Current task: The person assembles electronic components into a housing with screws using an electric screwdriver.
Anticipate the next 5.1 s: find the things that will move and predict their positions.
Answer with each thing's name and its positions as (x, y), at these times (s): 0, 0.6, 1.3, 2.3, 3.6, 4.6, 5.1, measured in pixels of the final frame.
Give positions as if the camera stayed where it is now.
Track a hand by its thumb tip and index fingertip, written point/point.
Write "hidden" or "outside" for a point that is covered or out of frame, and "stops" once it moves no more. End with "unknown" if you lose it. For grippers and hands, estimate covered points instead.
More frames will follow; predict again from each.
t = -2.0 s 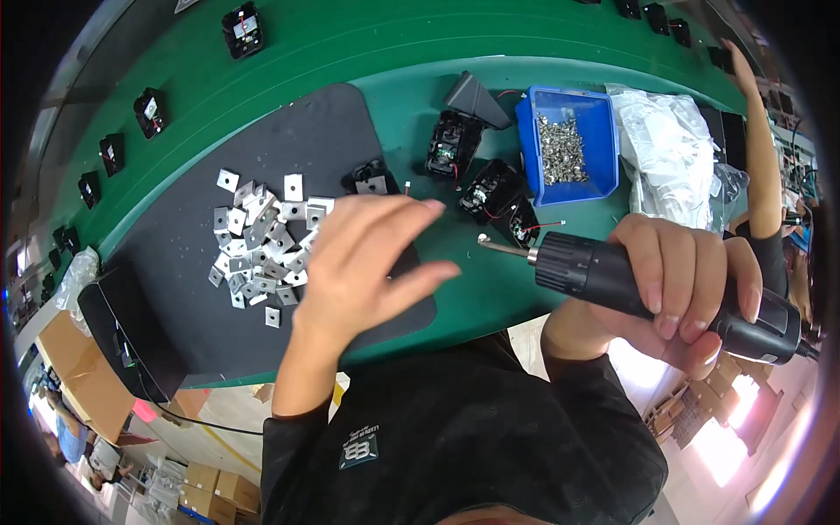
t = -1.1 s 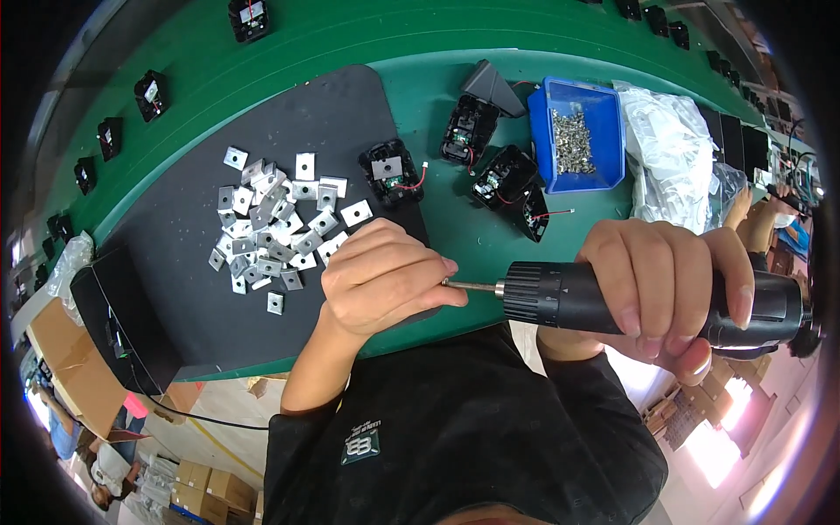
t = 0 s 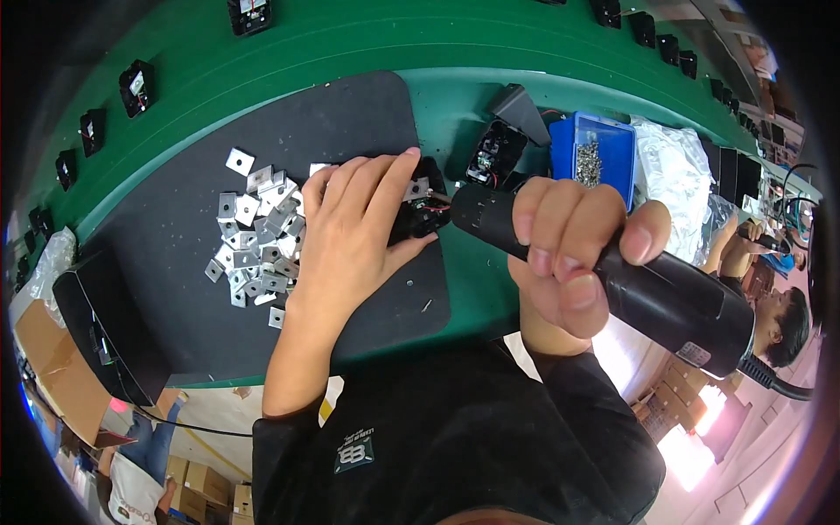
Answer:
black electric screwdriver: (617, 269) (599, 258) (598, 262) (731, 317) (728, 204) (723, 258) (697, 296)
black plastic housing with wires: (420, 199) (419, 197) (421, 197) (407, 141) outside stops
black plastic housing with wires: hidden hidden hidden (668, 19) (521, 56) (426, 184) (426, 184)
square metal plate with hole: (417, 189) (421, 186) (422, 185) (403, 126) outside stops
left hand: (410, 236)/(412, 153) (419, 233)/(421, 156) (418, 231)/(422, 154) (407, 175)/(414, 82) (444, 70)/outside (533, 238)/(534, 209) (496, 277)/(511, 250)
right hand: (576, 303)/(646, 251) (534, 270)/(614, 241) (547, 281)/(619, 248) (715, 349)/(773, 284) (708, 172)/(722, 150) (746, 259)/(761, 203) (742, 318)/(764, 252)

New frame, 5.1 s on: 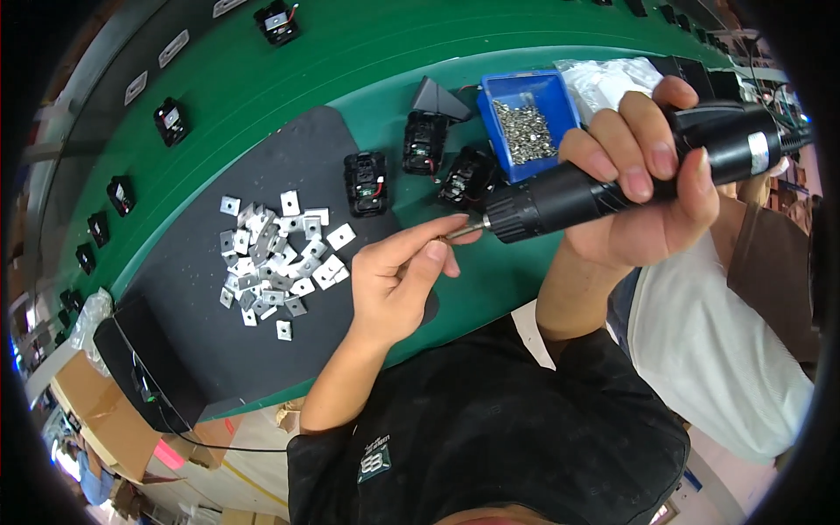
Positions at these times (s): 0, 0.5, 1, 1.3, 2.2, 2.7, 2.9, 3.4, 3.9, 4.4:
black electric screwdriver: (633, 177) (620, 220) (605, 262) (585, 271) (618, 214) (622, 203) (619, 198) (567, 160) (481, 144) (467, 143)
square metal plate with hole: hidden hidden hidden hidden (319, 231) (360, 172) (360, 163) (341, 176) (334, 173) (330, 174)
left hand: (445, 244)/(457, 218) (390, 268)/(433, 232) (399, 264)/(434, 230) (405, 268)/(446, 246) (324, 247)/(314, 234) (355, 198)/(345, 187) (359, 191)/(349, 168) (357, 194)/(346, 167) (374, 227)/(355, 156) (375, 224)/(359, 157)
right hand: (707, 178)/(685, 86) (714, 247)/(712, 145) (650, 362)/(718, 229) (618, 360)/(682, 268) (663, 273)/(701, 183) (656, 261)/(692, 179) (653, 258)/(686, 179) (617, 201)/(636, 112) (468, 170)/(513, 79) (445, 162)/(489, 88)

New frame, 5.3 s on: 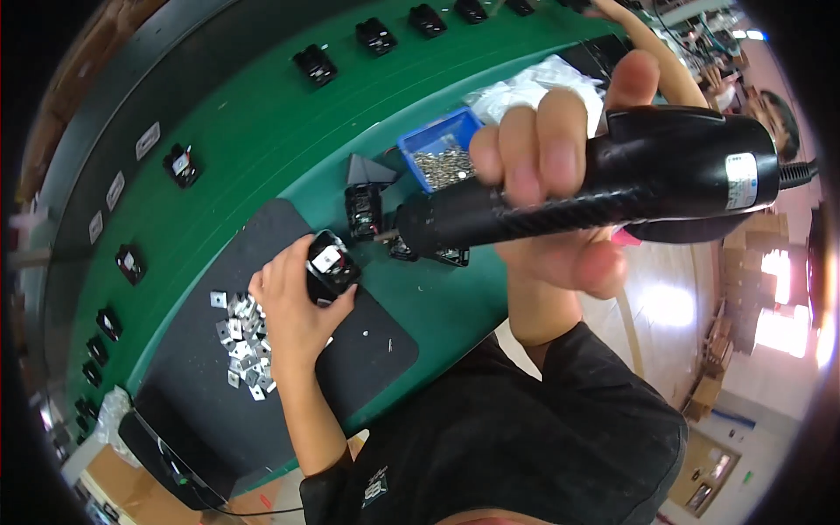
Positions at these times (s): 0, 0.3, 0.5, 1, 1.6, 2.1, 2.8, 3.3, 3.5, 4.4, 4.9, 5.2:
black electric screwdriver: (591, 188) (562, 150) (551, 113) (521, 102) (538, 93) (519, 106) (518, 106) (523, 110) (541, 114) (556, 135) (575, 155) (582, 166)
black plastic housing with wires: (331, 265) (259, 173) (226, 145) (199, 160) stops
black plastic housing with wires: (315, 64) (315, 64) (315, 64) (318, 66) (312, 263) (282, 299) (282, 290) stops
square metal plate with hole: (327, 259) (256, 168) (224, 141) (212, 149) (198, 159) stops
square metal plate with hole: hidden hidden hidden hidden hidden hidden (309, 352) (314, 355) (322, 350) (281, 297) (278, 285) (279, 279)
left hand: (342, 290)/(307, 238) (279, 194)/(246, 146) (244, 158)/(217, 115) (303, 91)/(287, 49) (309, 285)/(281, 227) (290, 313)/(258, 266) (312, 358)/(293, 339) (313, 364)/(308, 359) (318, 362)/(311, 358) (280, 305)/(268, 303) (276, 288)/(260, 277) (280, 291)/(260, 266)
right hand: (561, 279)/(583, 42) (479, 170)/(496, 93) (479, 116)/(511, 70) (447, 110)/(475, 74) (492, 107)/(495, 64) (475, 126)/(474, 82) (471, 129)/(468, 85) (477, 133)/(471, 85) (490, 128)/(490, 84) (531, 132)/(528, 82) (581, 151)/(568, 77) (586, 159)/(578, 90)

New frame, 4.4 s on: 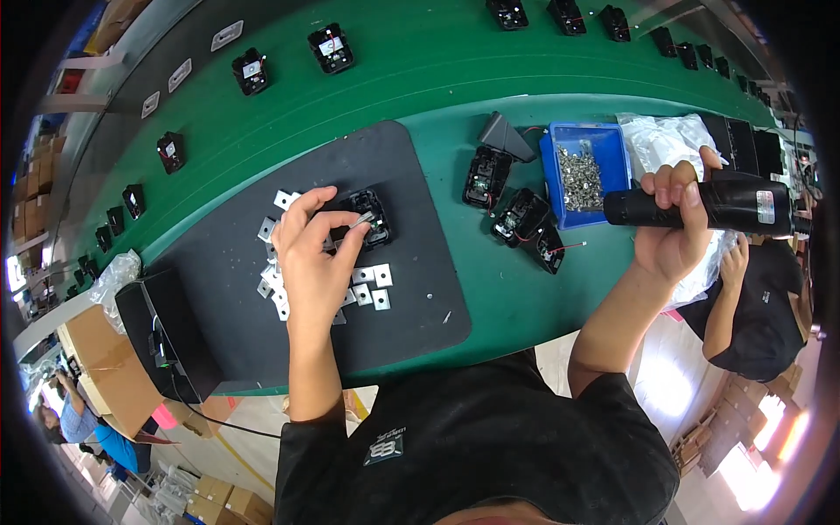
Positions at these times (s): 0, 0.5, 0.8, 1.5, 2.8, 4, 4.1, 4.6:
black electric screwdriver: (702, 206) (715, 237) (715, 249) (669, 289) (639, 202) (510, 181) (504, 176) (462, 152)
black plastic housing with wires: (365, 219) (365, 219) (365, 219) (365, 219) (365, 219) (390, 214) (388, 216) (375, 232)
square metal plate with hole: (362, 219) (363, 206) (367, 200) (376, 201) (376, 201) (389, 203) (387, 204) hidden
left hand: (358, 227)/(347, 220) (360, 208)/(348, 189) (364, 213)/(354, 178) (504, 292)/(496, 275) (469, 274)/(464, 269) (402, 241)/(381, 176) (401, 242)/(379, 176) (396, 238)/(372, 181)
right hand: (687, 192)/(698, 144) (724, 238)/(738, 167) (722, 246)/(740, 182) (697, 332)/(726, 227) (588, 246)/(584, 158) (416, 179)/(467, 105) (411, 177)/(455, 102) (362, 185)/(395, 134)

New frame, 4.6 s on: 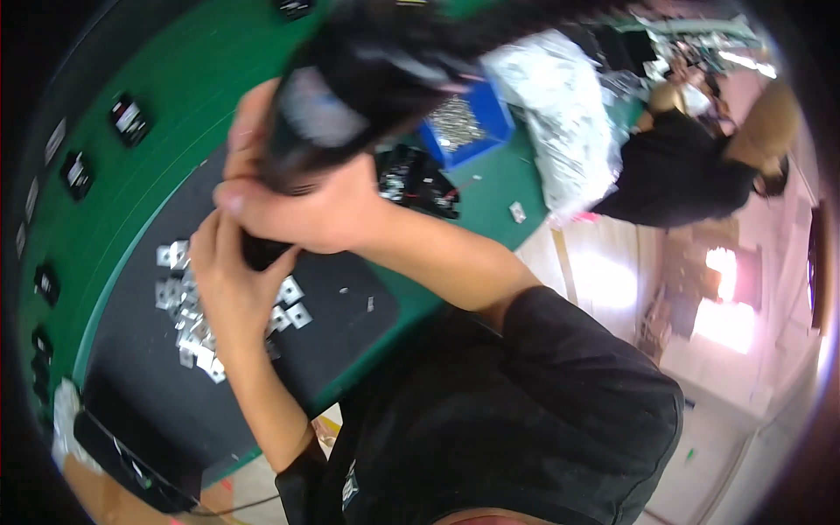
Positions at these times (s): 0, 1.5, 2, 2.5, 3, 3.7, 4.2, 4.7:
black electric screwdriver: (322, 125) (424, 177) (406, 220) (609, 114) (587, 76) (591, 82) (554, 71) (594, 99)
black plastic housing with wires: (262, 249) (245, 204) (245, 226) (231, 157) (205, 120) (176, 73) stops
black plastic housing with wires: (294, 5) (294, 5) (294, 5) (294, 5) (294, 5) (246, 213) (251, 205) (251, 205)
square metal plate with hole: hidden (243, 194) (243, 217) (225, 144) (203, 111) (178, 69) stops
left hand: (287, 248)/(242, 198) (263, 220)/(216, 169) (261, 240)/(213, 187) (250, 184)/(204, 121) (240, 49)/outside (258, 234)/(238, 150) (271, 300)/(249, 273) (283, 319)/(268, 303)
right hand: (226, 202)/(245, 131) (407, 238)/(398, 174) (402, 269)/(394, 202) (559, 116)/(563, 64) (523, 50)/(562, 34) (537, 48)/(568, 36) (496, 46)/(530, 28) (562, 72)/(584, 50)

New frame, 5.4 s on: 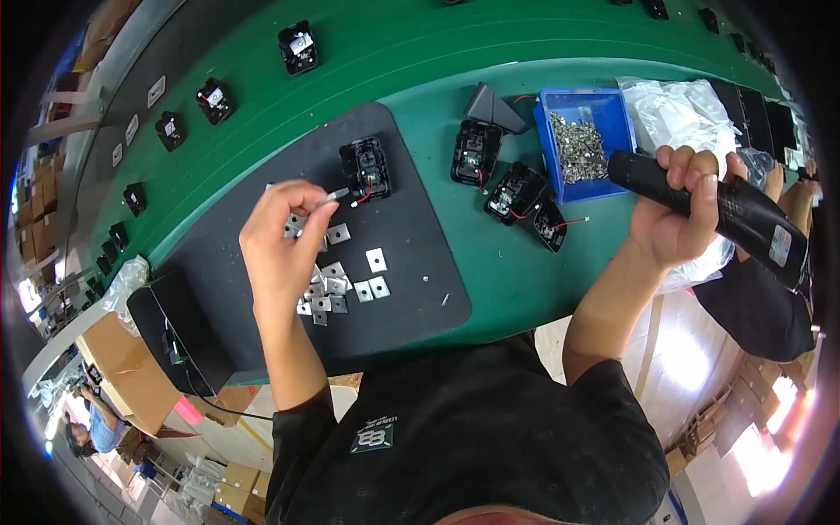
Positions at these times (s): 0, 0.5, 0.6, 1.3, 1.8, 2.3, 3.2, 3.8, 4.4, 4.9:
black electric screwdriver: (709, 207) (696, 201) (693, 202) (707, 273) (708, 320) (715, 316) (662, 250) (563, 217) (429, 188) (421, 196)
black plastic housing with wires: (366, 169) (366, 169) (366, 169) (366, 169) (366, 169) (366, 169) (366, 169) (366, 169) (384, 193) (381, 192)
square metal plate with hole: (336, 196) (360, 160) (358, 165) (371, 176) (371, 176) (371, 176) (371, 176) (371, 176) (382, 181) (380, 179)
left hand: (330, 209)/(316, 201) (359, 166)/(347, 145) (359, 167)/(354, 143) (350, 181)/(337, 137) (514, 263)/(506, 246) (500, 262)/(500, 246) (450, 251)/(456, 232) (374, 236)/(324, 151) (386, 227)/(369, 160) (388, 221)/(368, 157)
right hand: (704, 186)/(728, 149) (696, 191)/(725, 146) (696, 197)/(726, 148) (713, 277)/(751, 202) (692, 354)/(740, 262) (668, 338)/(712, 254) (598, 308)/(621, 202) (540, 230)/(618, 126) (390, 204)/(442, 131) (366, 207)/(410, 161)

